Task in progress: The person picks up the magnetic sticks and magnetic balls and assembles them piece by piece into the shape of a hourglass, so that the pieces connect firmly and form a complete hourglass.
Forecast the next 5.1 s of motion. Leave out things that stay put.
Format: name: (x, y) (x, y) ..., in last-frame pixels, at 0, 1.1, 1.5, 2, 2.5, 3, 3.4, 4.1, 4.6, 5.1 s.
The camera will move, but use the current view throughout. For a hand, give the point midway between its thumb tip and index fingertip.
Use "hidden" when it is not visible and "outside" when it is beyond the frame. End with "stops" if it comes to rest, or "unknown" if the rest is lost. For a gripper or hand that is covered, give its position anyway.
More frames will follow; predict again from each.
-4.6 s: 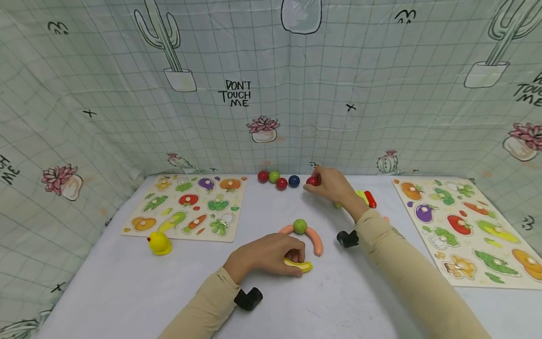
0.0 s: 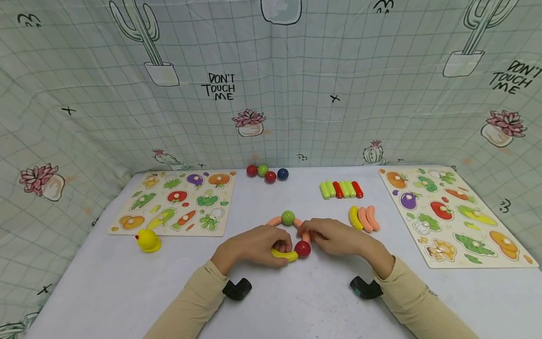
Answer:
pink curved magnetic stick: (302, 229) (306, 224) (306, 220) stops
left hand: (288, 257) (290, 223) (284, 212) stops
right hand: (307, 236) (307, 233) (309, 227) (315, 210) (339, 185) (355, 179) (356, 180) (354, 183) (357, 181) (352, 180)

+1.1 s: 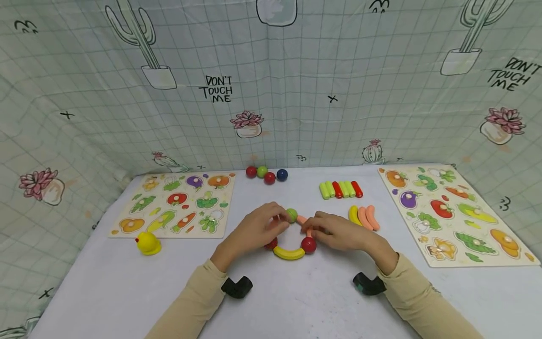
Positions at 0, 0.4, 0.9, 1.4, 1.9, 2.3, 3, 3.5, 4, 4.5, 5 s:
short red magnetic stick: (357, 189) (357, 189) (357, 189) (357, 189) (357, 189) (357, 189) (355, 186) (359, 186) (352, 185) (345, 188) (336, 195)
left hand: (290, 224) (283, 213) stops
right hand: (307, 234) (309, 228) (314, 210) (338, 185) (354, 178) (355, 179) (354, 183) (357, 181) (351, 180) (344, 183) (336, 189)

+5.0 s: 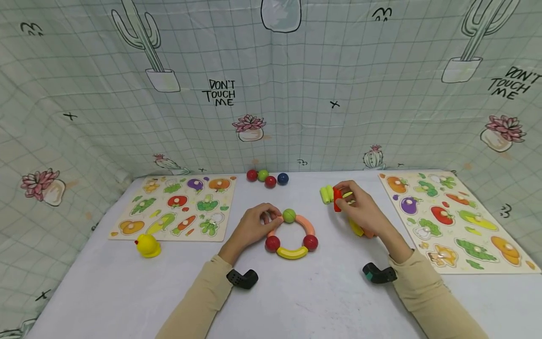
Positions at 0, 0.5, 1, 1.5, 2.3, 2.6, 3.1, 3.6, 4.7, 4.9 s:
green magnetic ball: (289, 216) (289, 216) (289, 216) (289, 216) (289, 216) (289, 216) (289, 216) (289, 216) (276, 217) hidden
pink curved magnetic stick: (307, 223) (307, 223) (307, 223) (307, 223) (307, 223) (307, 223) (307, 223) (307, 223) (292, 222) (294, 223)
pink curved magnetic stick: (274, 225) (274, 225) (274, 225) (274, 225) (274, 226) (274, 226) (274, 227) (274, 227) (263, 239) (263, 239)
red magnetic ball: (272, 243) (272, 243) (272, 243) (272, 243) (272, 243) (272, 243) (272, 243) (272, 243) (271, 254) (271, 253)
short red magnetic stick: (337, 200) (333, 206) (328, 211) (321, 217) (314, 227) (313, 228) (312, 229) (313, 229) (303, 224) (303, 224)
left hand: (283, 218) (283, 217) (283, 217) (282, 217) (282, 217) (283, 217) (282, 217) (283, 212) (292, 221) (298, 222)
right hand: (337, 194) (331, 199) (326, 206) (321, 212) (313, 225) (313, 226) (314, 227) (313, 226) (323, 208) (325, 207)

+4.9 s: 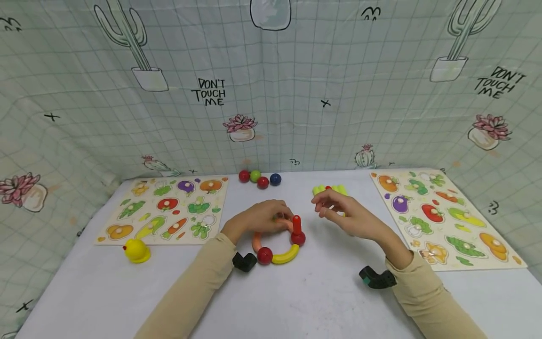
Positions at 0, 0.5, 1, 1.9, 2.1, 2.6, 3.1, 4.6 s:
red magnetic ball: (298, 238) (292, 231) (291, 229) (280, 225) stops
yellow curved magnetic stick: (287, 256) (289, 251) (293, 249) (295, 236) (295, 236) (296, 236) (292, 231) (292, 231)
pink curved magnetic stick: (287, 224) (276, 222) (275, 222) (265, 227) (264, 228) hidden hidden (262, 227)
pink curved magnetic stick: (256, 241) (253, 246) (257, 253) (273, 264) (273, 264) (273, 264) (275, 260) (275, 260)
red magnetic ball: (264, 255) (268, 259) (275, 261) (294, 257) (294, 257) (294, 256) (295, 251) (295, 251)
short red magnetic stick: (296, 224) (289, 219) (288, 217) (276, 214) (276, 214) (278, 213) stops
left hand: (291, 223) (282, 223) (285, 223) (274, 226) (277, 220) (284, 220) (279, 222) (274, 217)
right hand: (318, 207) (317, 210) (329, 198) (343, 188) (344, 191) (344, 193) (346, 193) (351, 185)

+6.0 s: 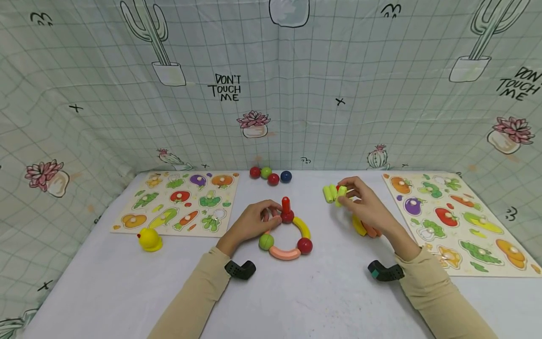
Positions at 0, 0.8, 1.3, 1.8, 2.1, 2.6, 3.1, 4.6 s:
green magnetic ball: (266, 242) (266, 242) (266, 242) (266, 242) (266, 242) (266, 242) (266, 242) (274, 254)
pink curved magnetic stick: (268, 226) (269, 226) (268, 226) (269, 225) (269, 225) (269, 226) (269, 227) (266, 238)
pink curved magnetic stick: (285, 254) (285, 254) (285, 254) (285, 254) (285, 254) (285, 254) (285, 254) (297, 256)
short red magnetic stick: (286, 204) (286, 204) (286, 204) (286, 204) (286, 204) (286, 204) (286, 204) (276, 210)
short lime green magnetic stick: (340, 196) (329, 205) (320, 213) (311, 224) (308, 228) (306, 233) (307, 233) (309, 226)
right hand: (339, 191) (327, 201) (318, 210) (311, 222) (308, 226) (307, 231) (312, 225) (341, 203)

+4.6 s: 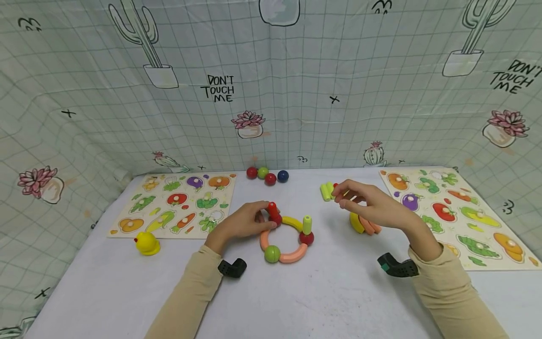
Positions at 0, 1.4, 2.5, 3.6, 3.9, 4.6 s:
red magnetic ball: (276, 220) (271, 224) (270, 226) (269, 228) stops
yellow curved magnetic stick: (292, 222) (293, 223) (290, 219) (284, 214) (282, 213) (276, 212)
green magnetic ball: (272, 254) (274, 258) (284, 257) (301, 246) (302, 243) (302, 237)
pink curved magnetic stick: (264, 238) (263, 242) (268, 245) (280, 246) stops
pink curved magnetic stick: (295, 256) (297, 256) (305, 248) (309, 228) (308, 225) (303, 219)
red magnetic ball: (307, 238) (305, 236) (305, 228) (299, 213) (296, 212) (289, 209)
short red magnetic stick: (273, 210) (269, 213) (268, 216) (268, 220) stops
short lime green magnetic stick: (307, 225) (305, 224) (305, 215) (297, 202) (294, 200) (286, 197)
short lime green magnetic stick: (344, 191) (344, 191) (349, 191) (339, 195) (336, 198) (323, 206)
left hand: (278, 221) (294, 218) (291, 218) (286, 211) (284, 211) (277, 211)
right hand: (338, 201) (345, 186) (347, 186) (339, 190) (335, 192) (322, 200)

